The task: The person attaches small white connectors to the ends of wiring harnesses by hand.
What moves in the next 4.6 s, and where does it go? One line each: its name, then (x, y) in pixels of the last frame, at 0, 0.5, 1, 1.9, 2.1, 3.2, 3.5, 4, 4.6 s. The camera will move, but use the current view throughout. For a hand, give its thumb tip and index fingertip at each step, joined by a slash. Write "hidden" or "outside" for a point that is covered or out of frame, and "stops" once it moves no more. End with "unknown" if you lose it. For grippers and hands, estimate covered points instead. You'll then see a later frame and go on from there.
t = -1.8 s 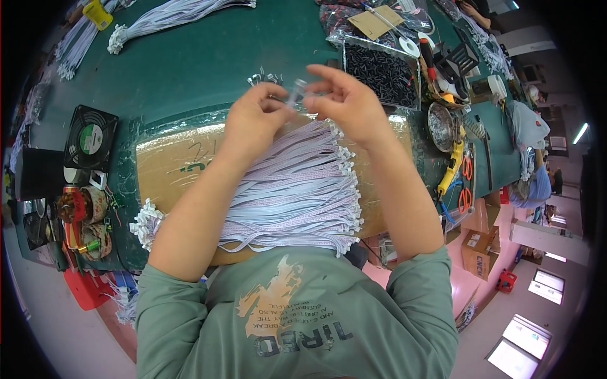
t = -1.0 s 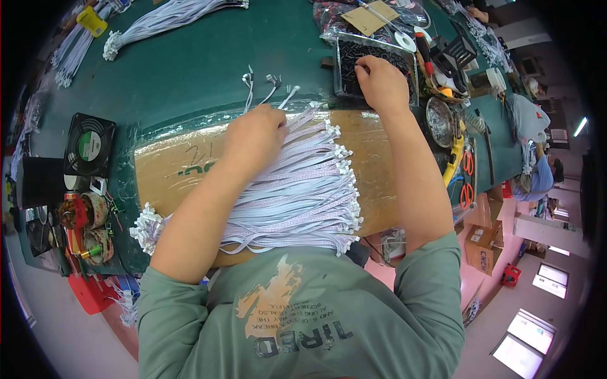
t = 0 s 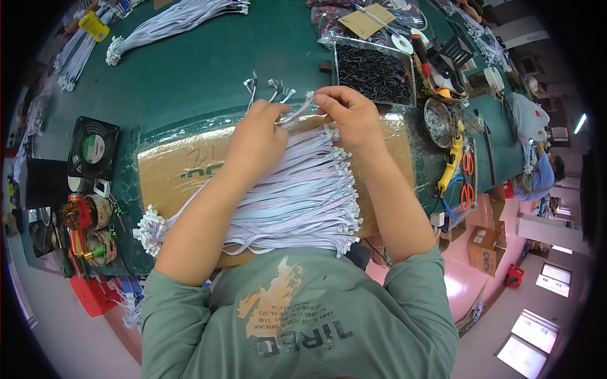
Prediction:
white ribbon cable with connectors: (299, 113) (301, 112) (303, 111) (295, 111) (294, 110) (296, 110) (295, 108) (298, 109) (288, 102)
small black sleeved component: (316, 96) (321, 96) (313, 101) (310, 94) (308, 94) (304, 92) (298, 103) (301, 110) (291, 101)
left hand: (276, 126)/(281, 110) (297, 127)/(297, 116) (296, 118)/(297, 110) (291, 115)/(291, 110) (291, 115)/(291, 111) (290, 116)/(291, 112) (289, 115)/(291, 111) (290, 118)/(287, 109) (288, 111)/(285, 99)
right hand: (320, 99)/(317, 97) (322, 100)/(317, 97) (317, 102)/(316, 97) (313, 93)/(312, 88) (312, 93)/(310, 88) (311, 96)/(309, 90) (305, 105)/(304, 98) (303, 109)/(298, 95) (299, 100)/(295, 87)

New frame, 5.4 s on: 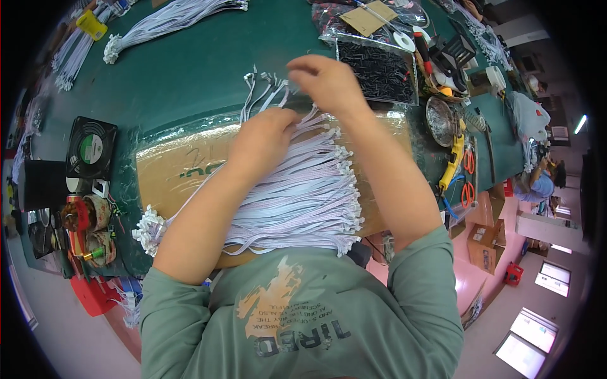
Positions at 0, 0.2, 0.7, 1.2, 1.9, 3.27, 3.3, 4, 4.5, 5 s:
white ribbon cable with connectors: hidden (301, 125) (308, 132) (302, 110) (281, 112) (294, 109) (294, 109) (295, 110) (295, 107) (287, 97)
small black sleeved component: hidden hidden hidden (359, 64) (277, 108) (304, 95) (304, 95) (303, 107) (303, 111) hidden
left hand: (294, 129)/(295, 122) (289, 131)/(285, 126) (292, 144)/(290, 137) (296, 117)/(298, 112) (293, 114)/(295, 107) (297, 118)/(296, 111) (297, 118)/(295, 111) (297, 116)/(292, 106) (295, 114)/(289, 103) (299, 129)/(297, 122)
right hand: (296, 75)/(293, 67) (341, 57)/(343, 49) (351, 74)/(353, 68) (361, 68)/(365, 63) (288, 115)/(285, 103) (314, 96)/(309, 80) (314, 97)/(309, 80) (307, 105)/(303, 85) (311, 104)/(307, 88) (301, 92)/(300, 82)

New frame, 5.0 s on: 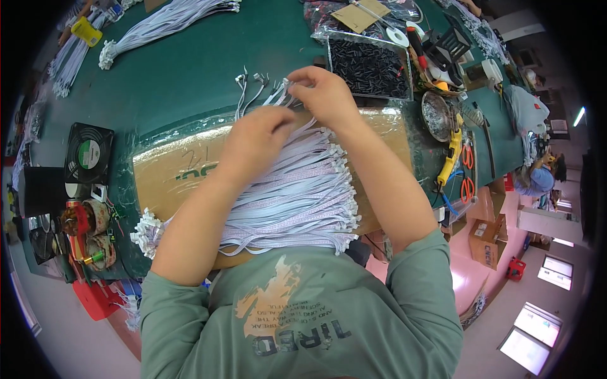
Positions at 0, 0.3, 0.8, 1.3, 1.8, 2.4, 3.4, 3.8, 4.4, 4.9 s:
white ribbon cable with connectors: hidden (303, 129) (298, 110) (288, 105) (292, 111) (294, 114) (293, 110) (295, 111) (288, 106) (267, 100)
small black sleeved component: hidden hidden hidden (350, 63) (309, 91) (310, 89) (305, 97) (297, 102) (292, 106) hidden
left hand: (291, 128)/(289, 120) (290, 143)/(285, 138) (287, 119)/(292, 108) (285, 111)/(286, 105) (285, 118)/(287, 111) (288, 120)/(290, 113) (287, 117)/(288, 111) (287, 120)/(289, 113) (285, 114)/(281, 109) (294, 144)/(292, 137)
right hand: (293, 91)/(292, 81) (335, 59)/(341, 51) (342, 70)/(345, 64) (354, 66)/(352, 58) (318, 96)/(311, 86) (314, 97)/(308, 81) (315, 94)/(309, 72) (311, 101)/(298, 76) (300, 103)/(293, 84) (340, 71)/(343, 62)

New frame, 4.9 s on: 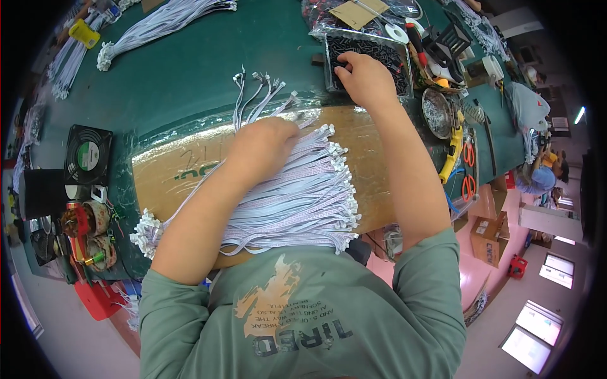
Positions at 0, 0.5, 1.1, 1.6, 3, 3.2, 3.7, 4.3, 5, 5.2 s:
white ribbon cable with connectors: (305, 123) (302, 128) (286, 101) (290, 107) (294, 109) (294, 109) (296, 111) (295, 106) (295, 123) (295, 123)
small black sleeved component: hidden (341, 59) (312, 95) (305, 85) (304, 100) (305, 100) (300, 108) (298, 112) (304, 118) (304, 118)
left hand: (293, 143)/(291, 136) (286, 138)/(282, 133) (287, 109)/(287, 105) (288, 117)/(288, 111) (290, 119)/(289, 113) (291, 119)/(290, 113) (291, 119)/(290, 114) (291, 116)/(288, 108) (284, 121)/(283, 107) (293, 148)/(292, 139)
right hand: (339, 69)/(342, 60) (344, 63)/(346, 60) (310, 104)/(317, 101) (308, 92)/(310, 85) (320, 105)/(317, 97) (323, 106)/(322, 99) (318, 114)/(314, 108) (301, 109)/(294, 95) (345, 67)/(348, 52) (341, 71)/(343, 61)

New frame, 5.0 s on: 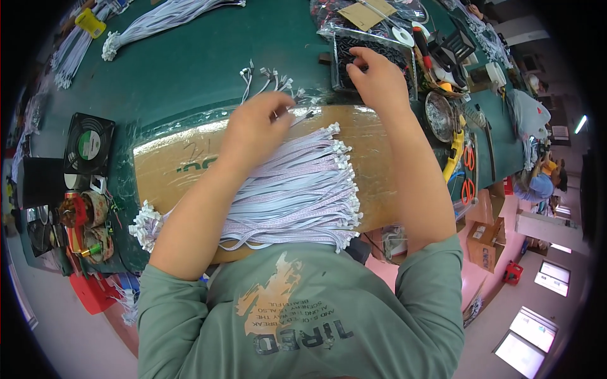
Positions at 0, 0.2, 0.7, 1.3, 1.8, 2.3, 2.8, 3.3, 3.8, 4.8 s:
white ribbon cable with connectors: hidden hidden (317, 126) (301, 106) (301, 106) (302, 104) (305, 107) (300, 105) (301, 108) (289, 103)
small black sleeved component: hidden hidden hidden (345, 66) (319, 89) (306, 105) (316, 101) (305, 107) (303, 111) hidden
left hand: (289, 118)/(288, 104) (296, 145)/(296, 136) (300, 134)/(306, 121) (295, 110)/(296, 105) (294, 112)/(296, 105) (295, 112)/(297, 106) (294, 114)/(295, 108) (295, 114)/(294, 108) (296, 117)/(293, 107) (301, 140)/(303, 126)
right hand: (351, 66)/(354, 52) (347, 71)/(349, 61) (352, 67)/(350, 61) (356, 68)/(355, 60) (324, 93)/(320, 76) (308, 109)/(305, 86) (324, 84)/(317, 71) (309, 99)/(304, 79) (309, 108)/(304, 85) (338, 53)/(342, 40)

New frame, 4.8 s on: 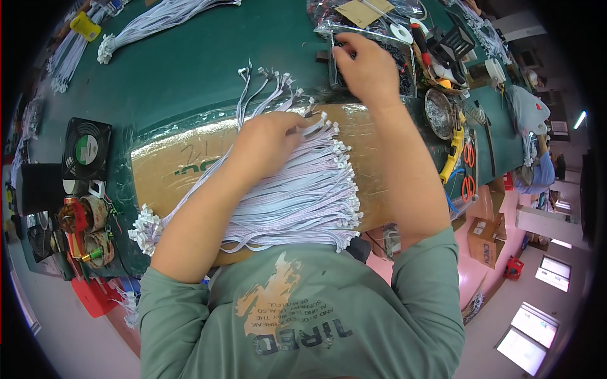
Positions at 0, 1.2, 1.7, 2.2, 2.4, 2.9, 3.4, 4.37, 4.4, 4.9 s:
white ribbon cable with connectors: (312, 126) (305, 111) (302, 115) (305, 112) (305, 113) (306, 112) (304, 111) (303, 110) (303, 110) (307, 118)
small black sleeved component: hidden (323, 104) (306, 101) (321, 103) (319, 104) (308, 114) (313, 109) (304, 115) (304, 115) (309, 121)
left hand: (300, 139)/(302, 126) (300, 121)/(300, 113) (298, 125)/(300, 119) (297, 120)/(299, 114) (297, 120)/(299, 114) (298, 123)/(299, 113) (295, 121)/(298, 114) (296, 122)/(296, 113) (296, 123)/(295, 113) (299, 129)/(297, 117)
right hand: (336, 51)/(340, 38) (330, 110)/(327, 101) (314, 111)/(312, 94) (325, 106)/(322, 96) (324, 108)/(321, 98) (312, 118)/(310, 109) (321, 105)/(316, 98) (310, 114)/(307, 102) (310, 114)/(307, 103) (314, 119)/(309, 107)

